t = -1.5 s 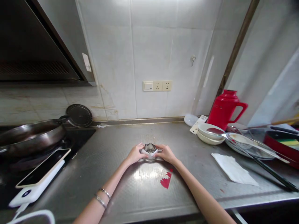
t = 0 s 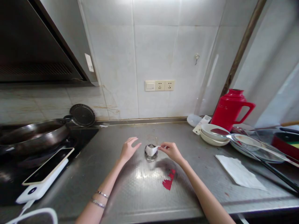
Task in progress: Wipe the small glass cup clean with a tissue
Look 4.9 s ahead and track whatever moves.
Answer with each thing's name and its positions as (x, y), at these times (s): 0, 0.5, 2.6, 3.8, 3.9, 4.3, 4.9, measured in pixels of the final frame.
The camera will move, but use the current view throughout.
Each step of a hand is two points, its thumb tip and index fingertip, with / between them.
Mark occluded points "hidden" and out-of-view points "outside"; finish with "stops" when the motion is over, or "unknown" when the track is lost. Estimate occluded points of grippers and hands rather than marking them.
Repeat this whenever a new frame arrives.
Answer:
small glass cup: (150, 152) (150, 152) (149, 152) (149, 151) (149, 151) (150, 149) (147, 142)
small white tissue: (152, 150) (151, 148) (152, 154) (150, 152) (150, 152) (150, 150) (149, 142)
left hand: (140, 144)/(139, 139) (151, 148)/(151, 147) (153, 159)/(150, 148) (153, 160)/(150, 149) (154, 160)/(150, 149) (153, 160)/(150, 142) (146, 132)/(154, 137)
right hand: (158, 147)/(159, 150) (155, 148)/(156, 151) (159, 158)/(148, 156) (158, 157)/(153, 155) (158, 158)/(153, 156) (155, 157)/(154, 157) (153, 145)/(154, 145)

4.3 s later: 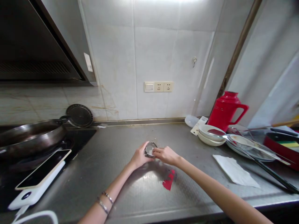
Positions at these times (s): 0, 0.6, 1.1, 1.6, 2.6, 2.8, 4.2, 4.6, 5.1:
small glass cup: (150, 149) (147, 143) (145, 141) (146, 143) (143, 147) (142, 145) hidden (142, 143) (143, 142)
small white tissue: (150, 151) (150, 142) (145, 144) (145, 146) (146, 147) (145, 146) (143, 151) (143, 144) (142, 144)
left hand: (154, 161)/(150, 143) (146, 133)/(155, 138) (141, 134)/(148, 135) (140, 136)/(146, 136) (143, 136)/(146, 142) (141, 135)/(145, 138) unknown
right hand: (155, 157)/(154, 157) (154, 146)/(154, 146) (154, 148)/(147, 146) (144, 152)/(143, 152) (150, 148)/(152, 150) (151, 147)/(151, 149) (148, 150)/(145, 150) (150, 148)/(145, 146) (144, 152)/(140, 151)

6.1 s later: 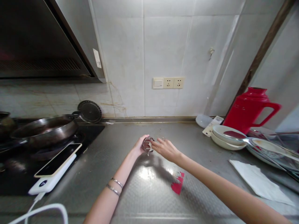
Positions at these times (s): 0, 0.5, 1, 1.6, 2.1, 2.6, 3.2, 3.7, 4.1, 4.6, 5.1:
small glass cup: (148, 144) (148, 143) (148, 141) (151, 143) (154, 141) (151, 144) (151, 141) (149, 141) (149, 141) (149, 148) (149, 146)
small white tissue: (150, 146) (146, 144) (149, 146) (152, 146) (153, 142) (151, 145) (150, 145) (149, 146) (147, 142) (152, 153) (151, 148)
right hand: (158, 148)/(154, 148) (149, 151)/(145, 147) (153, 150)/(150, 150) (158, 149)/(153, 147) (152, 149)/(150, 148) (156, 151)/(153, 150) (157, 151)/(152, 149) (150, 153)/(145, 148) (152, 149)/(148, 146) (157, 155)/(155, 155) (158, 156)/(151, 150)

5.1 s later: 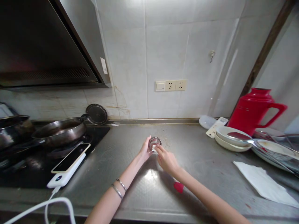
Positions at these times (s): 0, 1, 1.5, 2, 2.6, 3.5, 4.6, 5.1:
small glass cup: (152, 147) (152, 144) (155, 141) (155, 141) (155, 144) (156, 146) (153, 144) (157, 145)
small white tissue: (154, 148) (153, 149) (153, 142) (159, 136) (153, 137) (158, 138) (156, 149) (154, 150)
right hand: (161, 156)/(154, 150) (159, 149)/(157, 150) (157, 151)/(153, 149) (159, 136)/(159, 138) (158, 142)/(152, 139) (165, 145)/(157, 143) (163, 156)/(153, 148) (162, 156)/(152, 148)

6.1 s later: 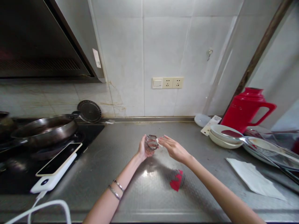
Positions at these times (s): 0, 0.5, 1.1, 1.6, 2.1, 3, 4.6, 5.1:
small white tissue: (158, 141) (169, 135) (167, 150) (167, 137) (166, 136) (163, 134) (152, 146) (159, 138)
left hand: (147, 135)/(156, 141) (147, 135)/(156, 140) (145, 134)/(158, 142) (148, 136)/(147, 131) (163, 151)/(151, 133) (157, 153)/(154, 136) (159, 149)/(154, 140) (161, 152)/(158, 141)
right hand: (168, 146)/(157, 142) (169, 132)/(165, 135) (156, 144)/(160, 151) (157, 140)/(164, 146) (156, 141)/(161, 146) (165, 135)/(162, 134) (157, 148)/(150, 146) (161, 138)/(156, 139)

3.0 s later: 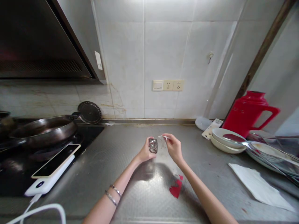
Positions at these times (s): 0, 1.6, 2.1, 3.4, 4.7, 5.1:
small white tissue: (163, 137) (151, 149) (158, 141) (152, 146) (167, 136) (159, 139)
left hand: (156, 157)/(154, 139) (159, 153)/(153, 143) (161, 156)/(158, 144) (159, 150)/(153, 138) (159, 146)/(158, 144) (156, 141)/(159, 143)
right hand: (165, 138)/(162, 137) (157, 151)/(149, 149) (160, 142)/(156, 142) (158, 150)/(151, 148) (170, 135)/(165, 137) (159, 147)/(155, 137)

